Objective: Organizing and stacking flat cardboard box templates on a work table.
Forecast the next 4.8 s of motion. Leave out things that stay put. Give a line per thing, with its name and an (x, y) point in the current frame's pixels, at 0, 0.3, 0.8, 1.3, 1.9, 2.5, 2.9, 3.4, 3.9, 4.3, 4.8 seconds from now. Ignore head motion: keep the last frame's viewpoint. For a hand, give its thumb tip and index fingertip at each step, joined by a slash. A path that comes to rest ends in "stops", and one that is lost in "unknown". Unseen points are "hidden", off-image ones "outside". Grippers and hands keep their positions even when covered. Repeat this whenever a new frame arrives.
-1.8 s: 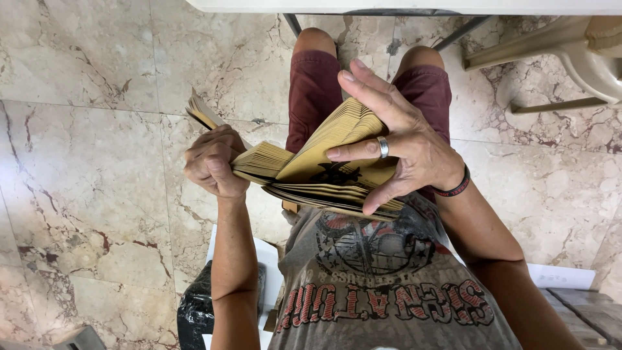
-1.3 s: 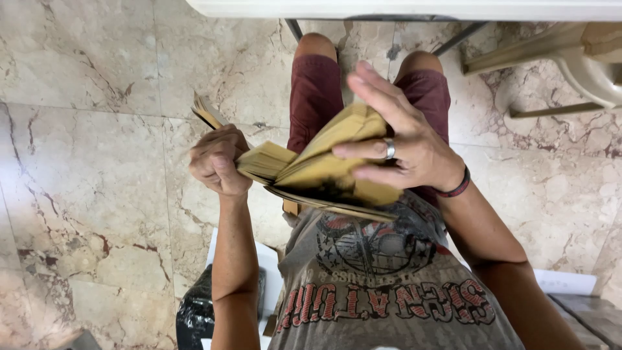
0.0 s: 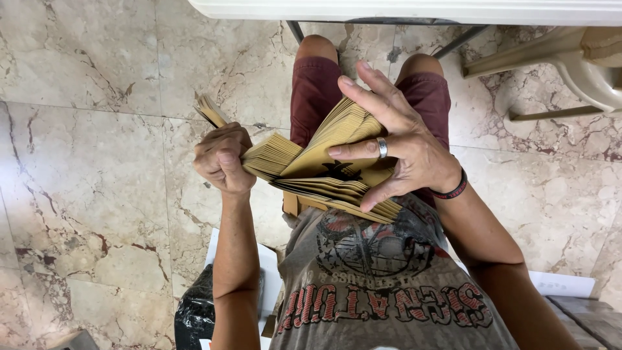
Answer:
bundle of flat brown cardboard box templates: (313, 172) (314, 172) (312, 167) (312, 169) (311, 169) (312, 169) (312, 167) (306, 158) (334, 148) (318, 169) (333, 111)
thin bunch of brown cardboard box templates: hidden hidden hidden hidden hidden hidden hidden hidden (335, 140) (360, 117) outside
left hand: (226, 152)/(239, 166) (226, 151)/(240, 164) (233, 139)/(245, 160) (228, 149)/(240, 165) (228, 151)/(240, 165) (228, 150)/(240, 164) (230, 145)/(241, 163) (249, 107)/(248, 141) (367, 28)/(337, 51) (320, 85)/(336, 63) (333, 78)/(342, 32)
right hand: (359, 212)/(332, 154) (358, 207)/(333, 155) (360, 195)/(332, 155) (352, 211)/(329, 157) (353, 208)/(329, 159) (353, 202)/(331, 160) (348, 157)/(333, 144) (362, 204)/(345, 149) (379, 140)/(389, 151) (483, 111)/(475, 104) outside

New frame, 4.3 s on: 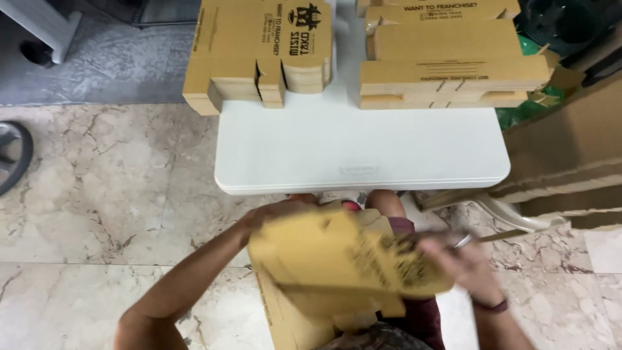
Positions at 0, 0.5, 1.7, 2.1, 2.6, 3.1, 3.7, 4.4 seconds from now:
bundle of flat brown cardboard box templates: (316, 301) (324, 250) (347, 285) (369, 268) (418, 100) (425, 87) outside (451, 24)
thin bunch of brown cardboard box templates: (345, 253) (254, 34) (246, 39) stops
left hand: (312, 231)/(322, 214) (322, 226)/(324, 195) (311, 287)/(309, 272) (328, 281)/(318, 232) (351, 139)/(341, 103) (350, 145)/(342, 119) (400, 11)/outside outside
right hand: (428, 244)/(422, 239) outside (338, 285)/(333, 252) (393, 277)/(376, 245) (491, 118)/(491, 91) (480, 128)/(498, 110) outside (500, 82)/(506, 83)

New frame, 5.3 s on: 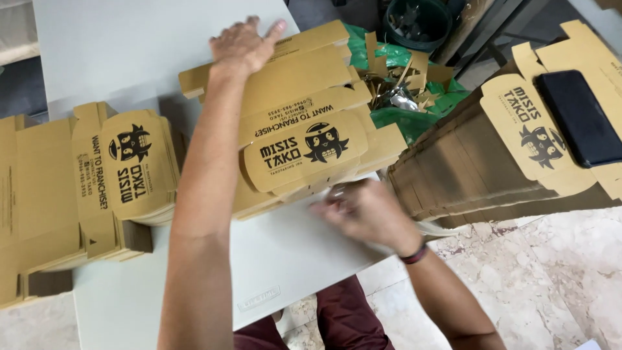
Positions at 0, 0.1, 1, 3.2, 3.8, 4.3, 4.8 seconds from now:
bundle of flat brown cardboard box templates: (287, 107) (290, 111) (284, 106) hidden (284, 103) (278, 119) (278, 119)
left hand: (283, 25)/(257, 26) (244, 37)/(224, 19) (185, 85)/(177, 81) unknown
right hand: (319, 206)/(339, 213) (384, 161)/(382, 163) (348, 18)/(351, 32) (316, 188)/(320, 192) (294, 202)/(303, 206) (302, 270)/(294, 244) (296, 265)/(293, 245)

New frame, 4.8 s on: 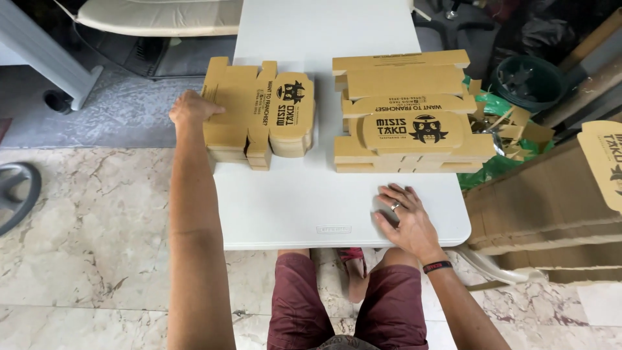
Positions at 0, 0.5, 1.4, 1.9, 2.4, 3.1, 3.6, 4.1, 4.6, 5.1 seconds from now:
bundle of flat brown cardboard box templates: (255, 107) (254, 103) (255, 103) (245, 109) (215, 205) (387, 142) (366, 171) (366, 183) (368, 180) (380, 199)
left hand: (224, 110)/(197, 105) (222, 110)/(195, 97) (222, 110)/(190, 97) (219, 107)/(208, 103) (197, 252)/(183, 231) (273, 202)/(208, 179) (324, 202)/(307, 175) (337, 204)/(325, 183) (337, 200)/(332, 194) (334, 207)/(329, 188)
right hand: (374, 214)/(377, 198) (374, 212)/(376, 198) (375, 212)/(378, 196) (375, 214)/(378, 196) (312, 259)/(282, 236) (430, 182)/(446, 160) (407, 183)/(417, 159) (492, 173)/(483, 176) (340, 162)/(357, 107) (352, 198)/(386, 183)

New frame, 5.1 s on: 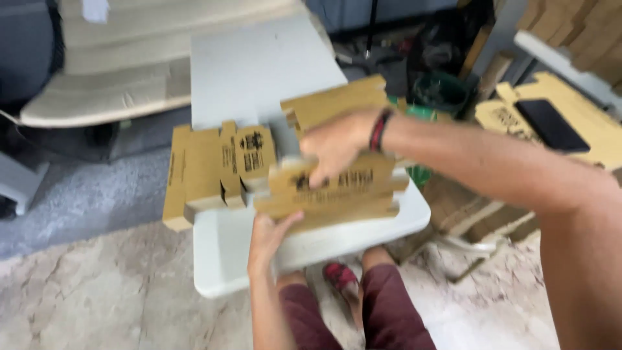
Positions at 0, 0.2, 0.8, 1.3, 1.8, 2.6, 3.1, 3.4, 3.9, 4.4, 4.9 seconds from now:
bundle of flat brown cardboard box templates: (332, 190) (320, 239) (321, 330) outside outside outside outside outside outside outside outside
left hand: (303, 217)/(295, 203) (225, 283)/(194, 248) (279, 343)/(264, 349) outside/(267, 337) (282, 322)/(263, 304) (291, 308)/(290, 326) (267, 323)/outside (253, 335)/outside outside outside outside
right hand: (308, 191)/(331, 172) (313, 229)/(354, 200) (355, 310)/(373, 322) (315, 307)/(330, 321) (303, 344)/(338, 337) (306, 345)/(338, 331) (328, 349)/(333, 329) outside/(358, 347) outside outside outside

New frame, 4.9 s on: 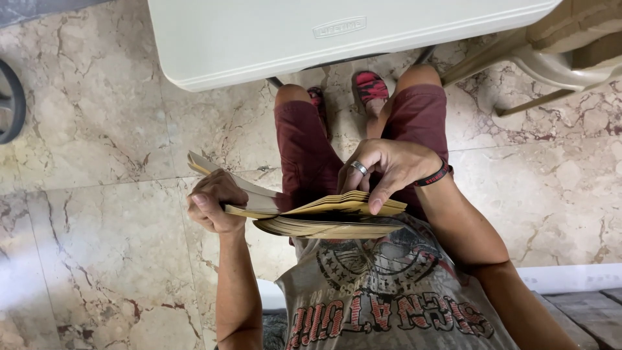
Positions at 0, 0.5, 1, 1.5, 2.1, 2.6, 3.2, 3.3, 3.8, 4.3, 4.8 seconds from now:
bundle of flat brown cardboard box templates: (309, 214) (303, 220) (299, 188) (305, 186) (299, 198) (296, 195) (295, 196) (296, 196) (295, 195) (296, 194) (297, 190)
left hand: (194, 196)/(241, 209) (187, 206)/(236, 213) (207, 152)/(235, 187) (201, 167)/(230, 195) (186, 189)/(223, 206) (194, 177)/(227, 200) (192, 181)/(227, 203) (192, 182)/(225, 202) (202, 171)/(224, 197) (202, 175)/(222, 200) (203, 168)/(228, 193)
right hand: (368, 213)/(346, 201) (358, 218)/(326, 199) (358, 160)/(346, 162) (356, 190)/(343, 176) (355, 202)/(332, 184) (353, 191)/(328, 178) (354, 214)/(322, 183) (354, 206)/(324, 177) (352, 222)/(325, 186) (358, 219)/(326, 184) (351, 219)/(322, 179)

